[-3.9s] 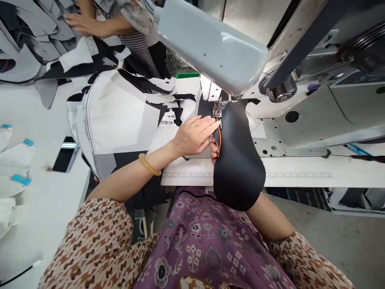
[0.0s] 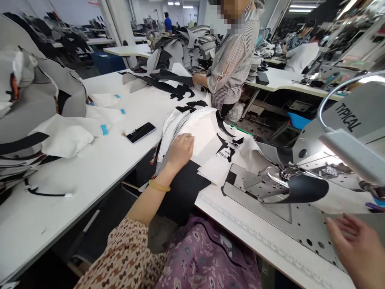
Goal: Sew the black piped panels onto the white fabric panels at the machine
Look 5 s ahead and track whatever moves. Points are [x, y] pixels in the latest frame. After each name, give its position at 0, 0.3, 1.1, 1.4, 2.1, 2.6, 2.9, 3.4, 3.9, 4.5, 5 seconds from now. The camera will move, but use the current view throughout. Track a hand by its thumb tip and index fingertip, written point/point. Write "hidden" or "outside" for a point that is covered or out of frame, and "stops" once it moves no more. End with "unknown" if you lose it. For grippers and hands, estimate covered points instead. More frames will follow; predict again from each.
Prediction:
black and white panel with orange piping: [301, 185] [301, 185] [301, 185] [301, 185] [301, 185] [301, 185] [301, 185] [301, 185] [301, 185] [336, 188] hidden
black and white panel with orange piping: [196, 149] [193, 146] [256, 228] [259, 245] [267, 237] [269, 213] [275, 213] [265, 217] [267, 222] [287, 225] [295, 228]
left hand: [191, 144]/[191, 142] [185, 142]/[184, 136] [217, 182]/[212, 172] [238, 189]/[232, 189] [262, 183]/[256, 188] [269, 161]/[271, 149] [260, 170]/[271, 170] [267, 171]/[279, 171] [261, 177]/[276, 184] [273, 188]/[287, 184] [273, 186]/[287, 184]
right hand: [323, 216]/[331, 211] [283, 238]/[286, 231] unknown

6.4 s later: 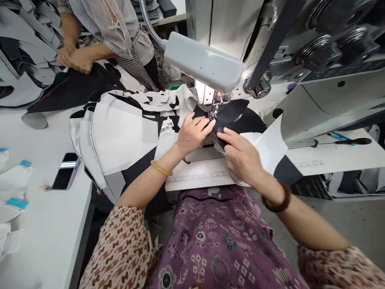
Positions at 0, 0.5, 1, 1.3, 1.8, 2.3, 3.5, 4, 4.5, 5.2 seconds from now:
black and white panel with orange piping: [265, 146] [263, 138] [267, 133] [268, 126] [270, 124] [276, 122] [236, 143] [230, 149] [236, 157] [282, 137]
left hand: [209, 130]/[216, 124] [218, 131]/[212, 135] [215, 134]/[218, 133] [211, 129]/[217, 127] [213, 123]/[210, 128] [212, 132]/[216, 130] [214, 128]/[215, 129] [216, 130]/[219, 127] [216, 134]/[217, 129] [210, 131]/[217, 128]

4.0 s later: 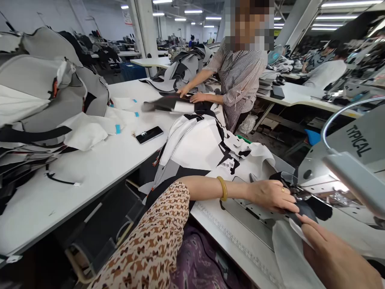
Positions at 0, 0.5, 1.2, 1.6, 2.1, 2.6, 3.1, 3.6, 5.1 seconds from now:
black and white panel with orange piping: [298, 245] [300, 260] outside outside outside outside [310, 259] [322, 262] outside
left hand: [292, 212]/[292, 210] [290, 215]/[287, 211] [281, 207]/[290, 210] [290, 213]/[290, 204] [280, 210]/[286, 212] [287, 202]/[287, 201] [291, 212]/[286, 211] [295, 210]/[292, 213] [296, 205]/[283, 201]

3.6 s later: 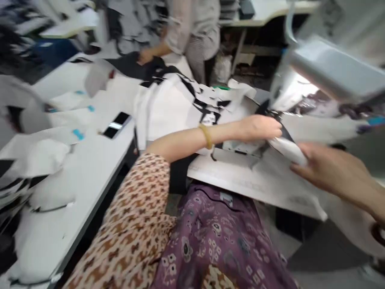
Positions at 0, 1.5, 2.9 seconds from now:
black and white panel with orange piping: [295, 165] [336, 164] [306, 175]
left hand: [269, 134]/[268, 138] [270, 130]/[259, 132] [256, 135]/[260, 133]
right hand: [292, 165]/[295, 162] [305, 140]/[298, 141] [259, 153]/[257, 152]

